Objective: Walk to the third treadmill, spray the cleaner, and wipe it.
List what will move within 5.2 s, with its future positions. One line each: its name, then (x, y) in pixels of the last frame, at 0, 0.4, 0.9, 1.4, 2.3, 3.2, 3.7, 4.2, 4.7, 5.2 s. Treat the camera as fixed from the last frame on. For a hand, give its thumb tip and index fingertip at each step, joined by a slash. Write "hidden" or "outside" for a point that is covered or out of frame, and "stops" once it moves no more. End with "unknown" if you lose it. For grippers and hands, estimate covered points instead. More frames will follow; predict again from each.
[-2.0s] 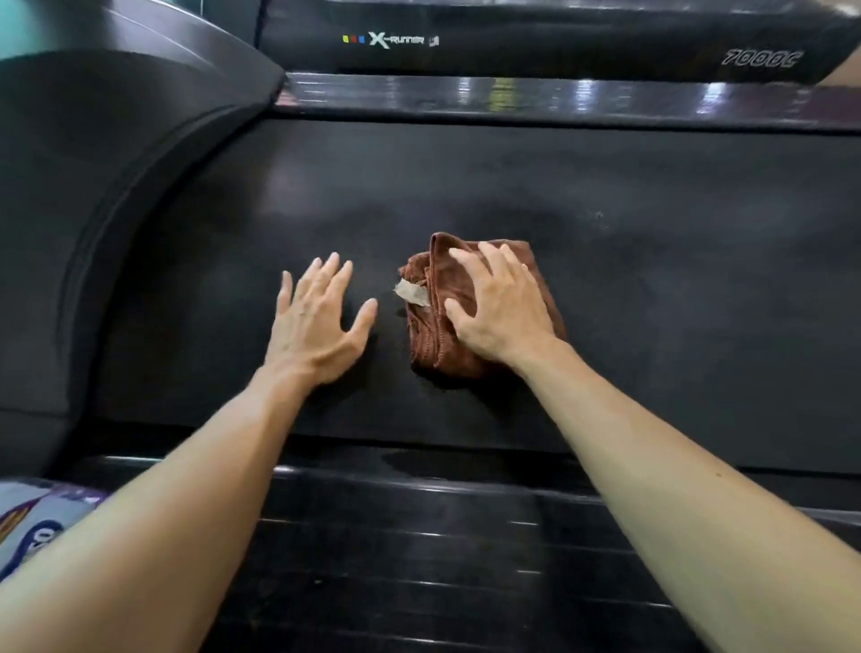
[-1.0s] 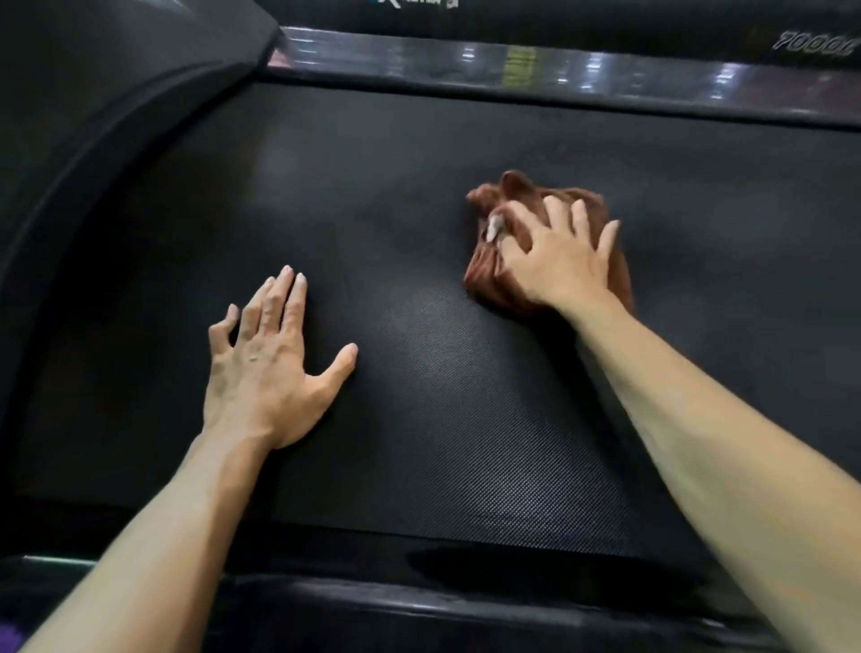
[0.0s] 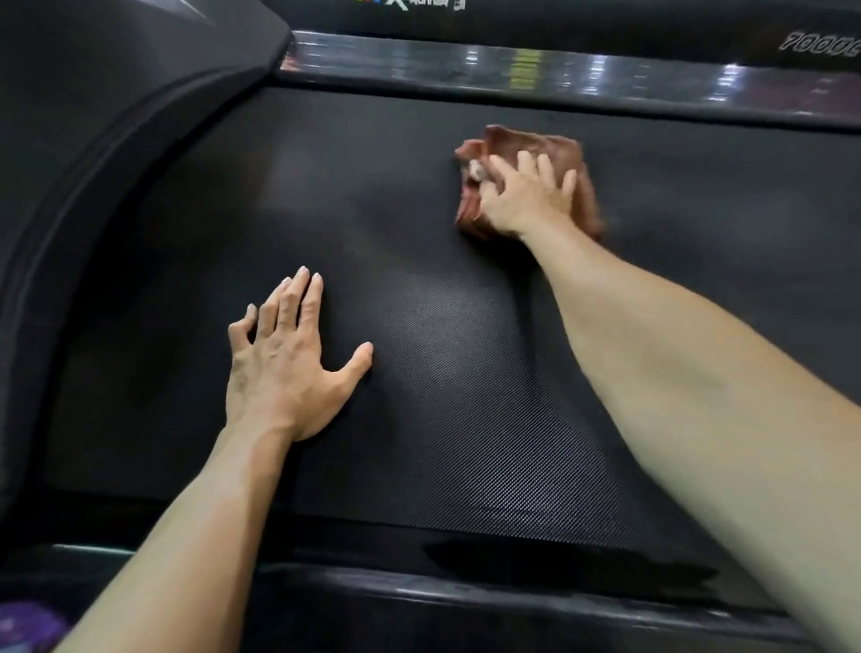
folded brown cloth: (527, 184) (559, 253) (527, 291) (482, 220) (587, 286) (662, 326) (728, 360) (770, 364) (797, 411) (772, 447)
left hand: (366, 341)/(313, 274) (368, 341)/(313, 273) (367, 339)/(312, 271) (366, 340)/(312, 271) (365, 340)/(311, 271) (506, 422)/(475, 348) stops
right hand: (490, 182)/(494, 165) (519, 248)/(518, 219) (476, 297)/(475, 252) (429, 224)/(440, 191) (535, 271)/(561, 241) (602, 322)/(625, 275) (662, 346)/(700, 301) (703, 345)/(751, 305) (731, 391)/(777, 349) (709, 445)/(734, 372)

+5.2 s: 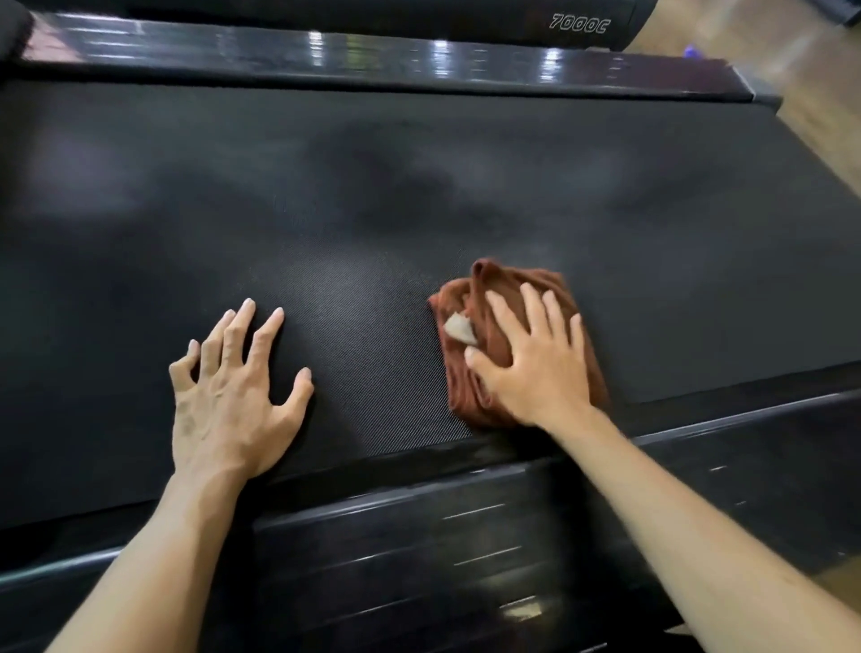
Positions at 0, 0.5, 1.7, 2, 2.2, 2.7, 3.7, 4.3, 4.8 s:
folded brown cloth: (517, 345) (468, 303) (409, 243) (504, 279) (467, 210) (487, 251) (414, 191) (493, 243) (551, 305)
right hand: (471, 354)/(493, 296) (417, 308)/(436, 263) (356, 249)/(374, 211) (454, 272)/(473, 238) (415, 185)/(449, 173) (439, 245)/(455, 215) (364, 185)/(385, 163) (443, 230)/(469, 205) (500, 278)/(539, 258)

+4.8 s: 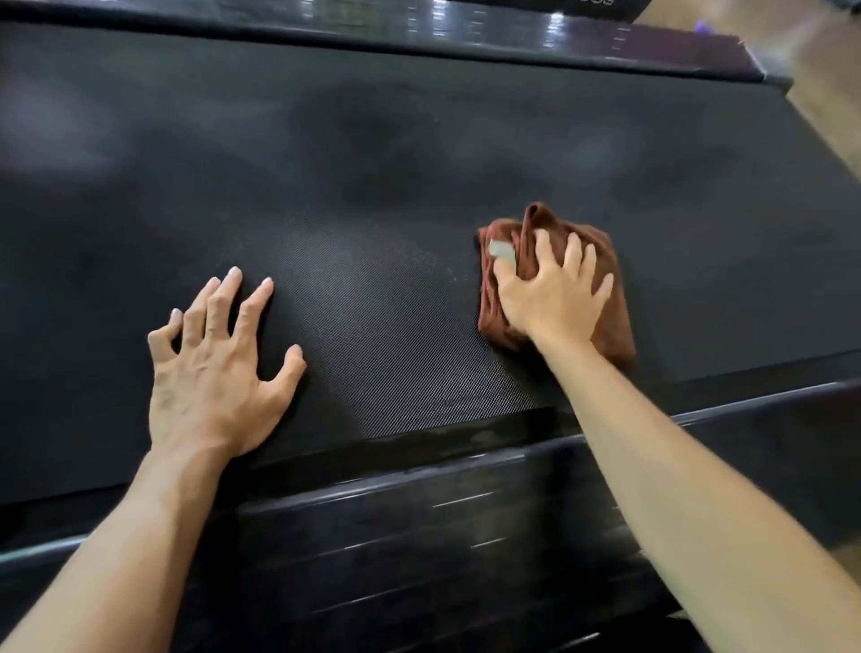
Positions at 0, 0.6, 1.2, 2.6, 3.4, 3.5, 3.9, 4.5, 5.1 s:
folded brown cloth: (554, 285) (500, 312) (452, 290) (348, 244) (138, 248) (127, 251) (135, 251) (116, 150) (101, 195)
left hand: (294, 346)/(262, 287) (294, 347)/(260, 285) (294, 347)/(262, 285) (292, 342)/(227, 269) (97, 276)/(87, 225) (138, 276)/(130, 222) (179, 260)/(146, 209) (166, 152)/(148, 113) (161, 197)/(139, 155)
right hand: (502, 254)/(543, 236) (442, 291)/(483, 256) (391, 275)/(426, 236) (347, 193)/(339, 170) (249, 241)/(201, 198) (291, 238)/(252, 198) (280, 239)/(260, 197) (278, 235)/(266, 197) (271, 236)/(265, 196)

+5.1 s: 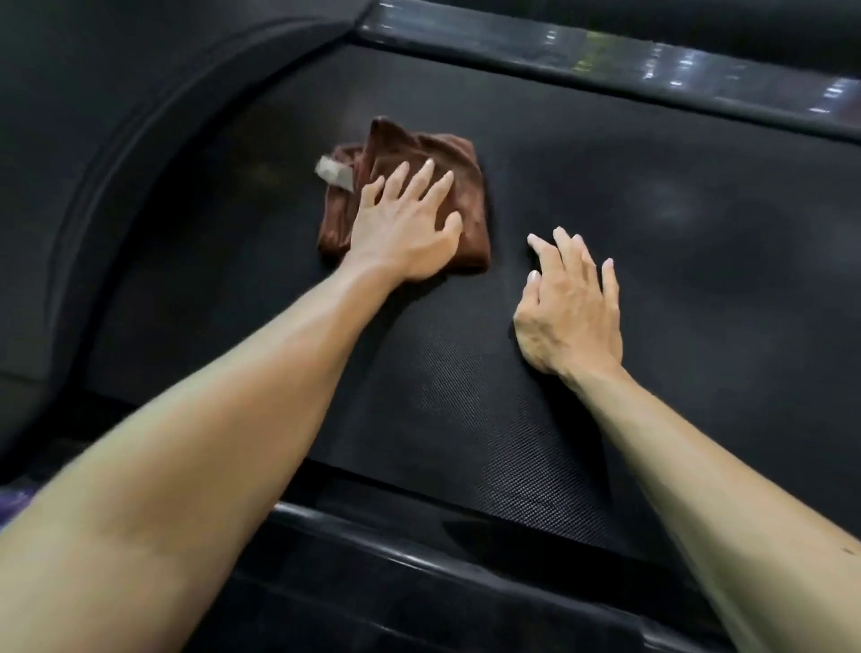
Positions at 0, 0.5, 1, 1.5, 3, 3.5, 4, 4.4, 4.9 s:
folded brown cloth: (406, 199) (292, 200) (336, 145) (399, 198) (288, 231) (441, 116) (396, 165) (345, 105) (410, 144)
left hand: (454, 213)/(445, 172) (341, 211)/(320, 172) (385, 157)/(361, 124) (451, 216)/(432, 171) (345, 238)/(315, 194) (494, 123)/(482, 91) (450, 186)/(444, 140) (394, 117)/(374, 89) (460, 165)/(452, 125)
right hand: (539, 275)/(542, 234) (539, 276)/(541, 235) (540, 275)/(541, 234) (539, 275)/(540, 234) (535, 275)/(536, 235) (512, 268)/(529, 217) stops

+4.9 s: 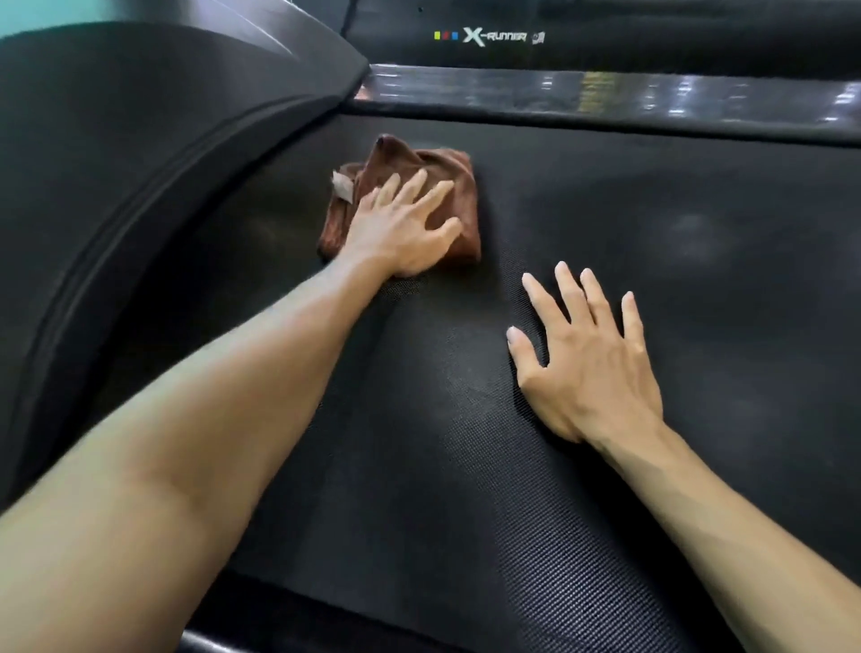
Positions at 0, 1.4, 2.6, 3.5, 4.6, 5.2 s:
folded brown cloth: (402, 205) (362, 357) (484, 237) (507, 216) (423, 303) (235, 276)
left hand: (455, 220)/(445, 181) (326, 375)/(321, 302) (367, 308)/(354, 256) (376, 308)/(359, 252) (485, 313)/(495, 265) (285, 273)/(245, 233)
right hand: (521, 328)/(537, 268) (462, 342)/(456, 302) (443, 246)/(448, 218) (469, 225)/(476, 197) (573, 334)/(578, 259) (491, 362)/(511, 301)

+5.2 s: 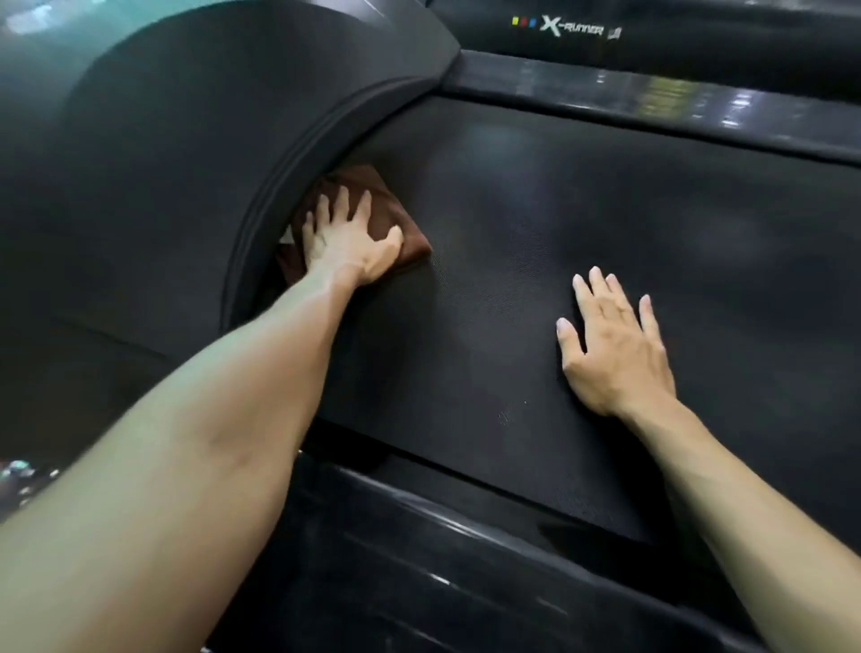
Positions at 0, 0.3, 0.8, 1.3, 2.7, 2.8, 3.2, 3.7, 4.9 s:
folded brown cloth: (352, 229) (403, 336) (392, 342) (815, 461) outside outside outside outside outside
left hand: (396, 231)/(362, 194) (463, 352)/(431, 285) (383, 346)/(358, 295) (820, 477)/(776, 393) outside outside outside outside outside
right hand: (566, 320)/(586, 274) (537, 321)/(550, 271) (454, 346)/(460, 298) outside outside outside outside outside outside

